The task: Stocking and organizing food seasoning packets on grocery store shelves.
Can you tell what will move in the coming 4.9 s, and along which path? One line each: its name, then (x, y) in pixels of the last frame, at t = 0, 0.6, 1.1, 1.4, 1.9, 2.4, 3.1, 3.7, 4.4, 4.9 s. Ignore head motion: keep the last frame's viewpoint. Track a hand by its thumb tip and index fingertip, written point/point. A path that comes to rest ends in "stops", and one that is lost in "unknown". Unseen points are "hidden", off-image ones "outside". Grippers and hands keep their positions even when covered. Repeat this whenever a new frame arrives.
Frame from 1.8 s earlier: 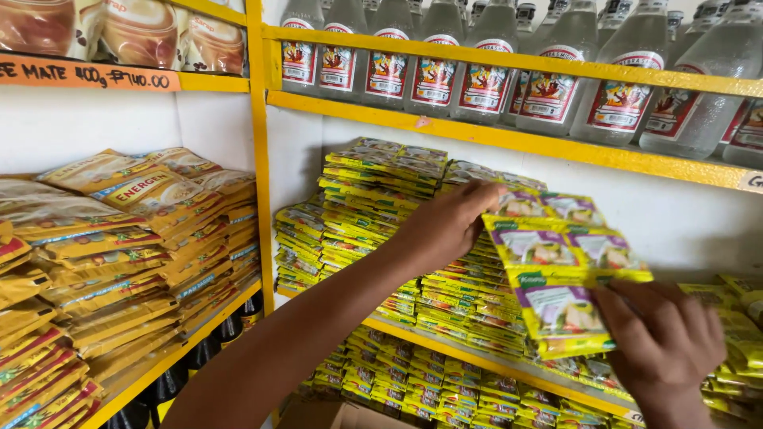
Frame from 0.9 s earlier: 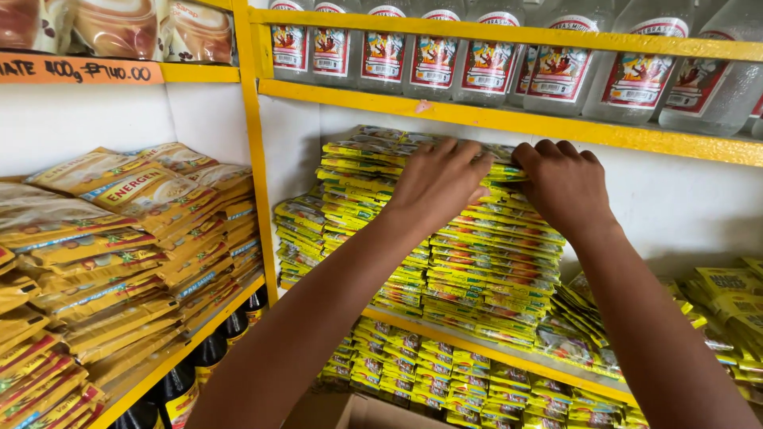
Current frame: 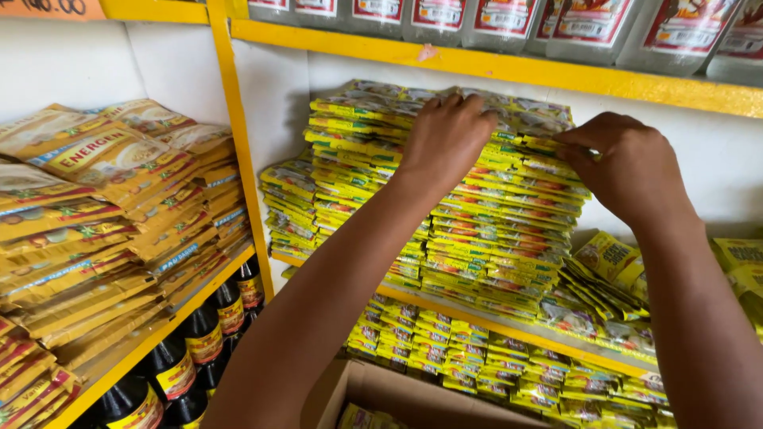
yellow and purple Knorr sachet bundle: (513, 123) hidden hidden hidden hidden hidden hidden (551, 130) stops
yellow and purple Knorr sachet bundle: hidden outside outside outside outside outside (507, 426) (502, 422) (436, 386) (379, 342)
left hand: (475, 131)/(479, 128) (480, 304)/(469, 288) outside outside outside outside outside/(443, 423) outside/(452, 397) (379, 415)/(375, 357) (315, 326)/(300, 256)
right hand: (563, 151)/(564, 139) (569, 288)/(571, 276) outside outside outside outside outside/(511, 421) (523, 425)/(517, 411) outside/(494, 392) (482, 358)/(492, 331)

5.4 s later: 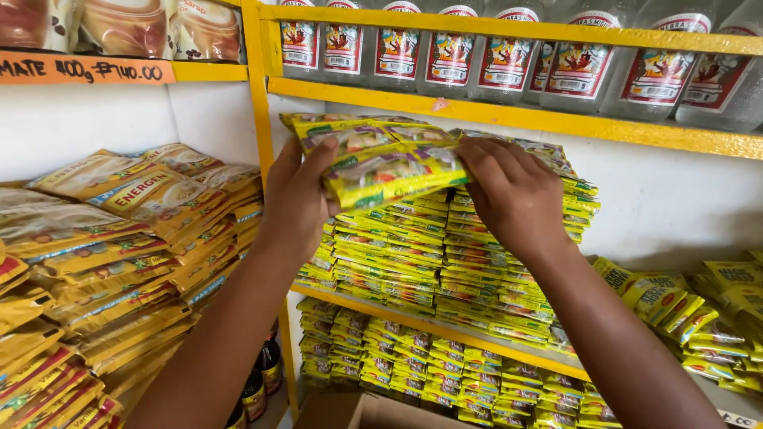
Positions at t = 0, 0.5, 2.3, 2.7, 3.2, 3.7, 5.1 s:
yellow Magic Sarap packet bundle: (656, 304) (656, 304) (656, 304) (656, 304) (656, 304) (656, 304) (686, 324)
left hand: (329, 141)/(331, 131) (340, 116)/(344, 133) (424, 365)/(424, 355) outside outside outside (628, 381)/(605, 346)
right hand: (472, 171)/(465, 147) (453, 180)/(446, 150) (492, 332)/(475, 313) outside outside outside (671, 354)/(692, 345)

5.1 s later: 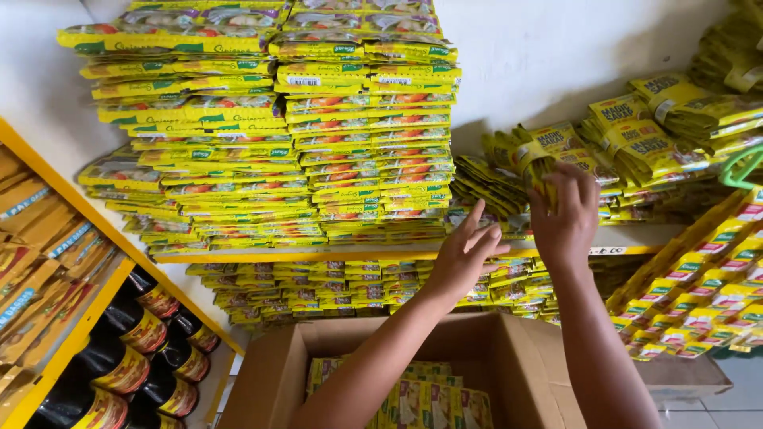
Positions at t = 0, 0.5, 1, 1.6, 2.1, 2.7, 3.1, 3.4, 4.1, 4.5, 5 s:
yellow Magic Sarap packet bundle: (534, 164) (496, 303) (463, 316) (302, 313) (270, 294) (225, 291) (234, 295) hidden hidden hidden hidden
yellow Magic Sarap packet bundle: (486, 185) (486, 185) (486, 185) (486, 185) (486, 185) (486, 185) (486, 185) (486, 185) (494, 182) (494, 179) (490, 169)
left hand: (496, 232)/(480, 202) (492, 299)/(477, 274) (446, 311)/(439, 293) (277, 316)/(277, 301) (252, 290)/(230, 271) (197, 286)/(178, 272) (215, 293)/(201, 267) (237, 303)/(214, 278) (491, 218)/(489, 204) (477, 179)/(483, 184) (494, 177)/(496, 183)
right hand: (534, 192)/(549, 179) (516, 374)/(512, 366) (485, 356)/(460, 324) (329, 338)/(299, 324) (279, 298)/(262, 273) (232, 289)/(224, 268) (235, 282)/(230, 268) (283, 328)/(269, 286) (494, 206)/(525, 164) (496, 205)/(514, 161) (518, 187)/(519, 159)

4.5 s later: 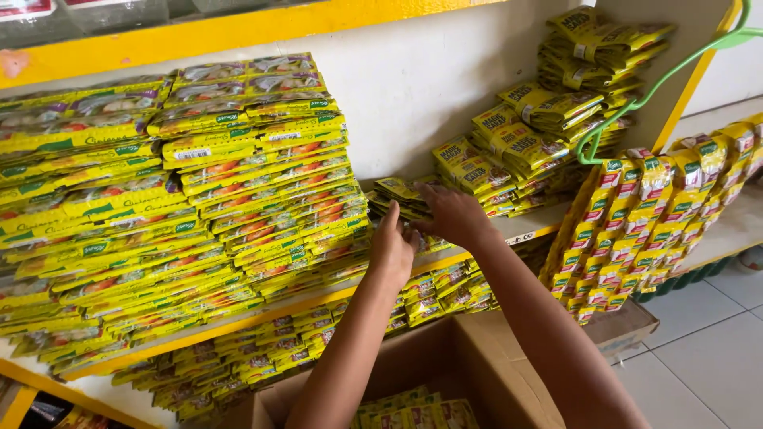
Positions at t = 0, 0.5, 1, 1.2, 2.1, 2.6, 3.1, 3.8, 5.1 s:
yellow Magic Sarap packet bundle: (408, 200) (401, 192) (447, 320) (432, 334) (431, 320) (422, 339) (418, 294) (414, 300) hidden
left hand: (393, 204)/(401, 206) (407, 199)/(411, 203) (425, 334)/(422, 320) (413, 340)/(409, 333) (401, 315)/(407, 316) (397, 340)/(417, 345) (389, 273)/(397, 279) (397, 282)/(398, 272) outside
right hand: (414, 223)/(420, 181) (428, 204)/(423, 179) (474, 330)/(467, 298) (456, 342)/(447, 317) (445, 333)/(446, 310) (445, 363)/(427, 340) (439, 314)/(426, 291) (421, 290)/(415, 282) outside/(438, 405)

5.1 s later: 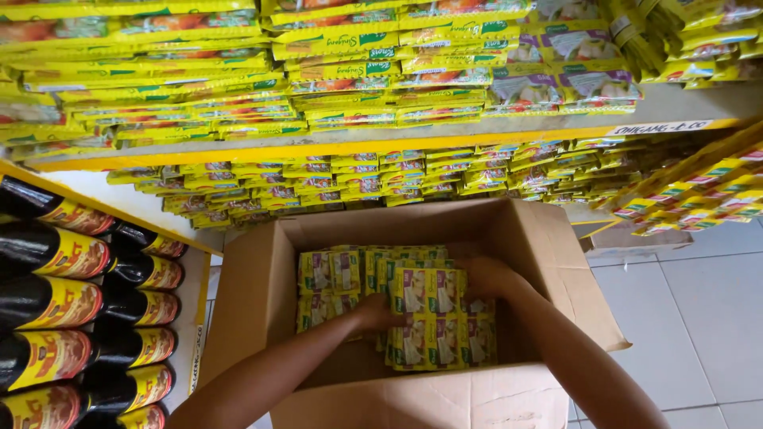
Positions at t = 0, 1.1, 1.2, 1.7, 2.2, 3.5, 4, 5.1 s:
yellow and purple Knorr sachet bundle: (441, 317) (444, 313) (444, 313) (445, 320) (439, 312) (576, 157) (578, 155) (585, 65)
left hand: (409, 321)/(392, 318) (414, 315)/(391, 268) (411, 313)/(388, 261) (414, 302)/(408, 279) (411, 281)/(411, 269) (512, 186)/(480, 119) (529, 169)/(511, 90) (521, 144)/(558, 109)
right hand: (466, 301)/(451, 270) (469, 296)/(452, 274) (467, 294)/(453, 275) (470, 296)/(448, 269) (462, 297)/(453, 281) (641, 137)/(631, 95) (626, 111)/(609, 83) (644, 130)/(651, 100)

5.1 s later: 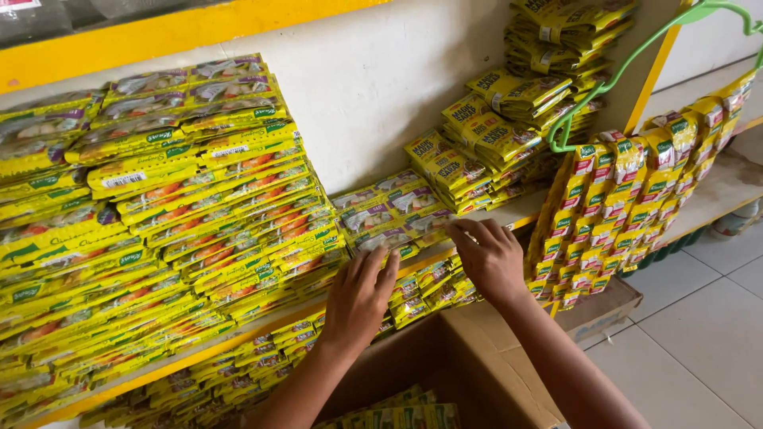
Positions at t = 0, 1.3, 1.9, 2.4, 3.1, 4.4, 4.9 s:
yellow and purple Knorr sachet bundle: (399, 220) (385, 210) stops
yellow and green Knorr sachet bundle: (411, 418) (411, 418) outside outside (395, 379) (435, 275) (455, 278)
left hand: (383, 278)/(392, 251) (388, 424)/(377, 426) outside outside outside/(361, 363) (394, 294)/(402, 280) (414, 338)/(419, 311)
right hand: (459, 242)/(448, 225) (391, 355)/(389, 341) outside/(408, 406) (439, 423)/(411, 397) (455, 356)/(440, 341) (490, 236)/(490, 216) (563, 207)/(548, 187)

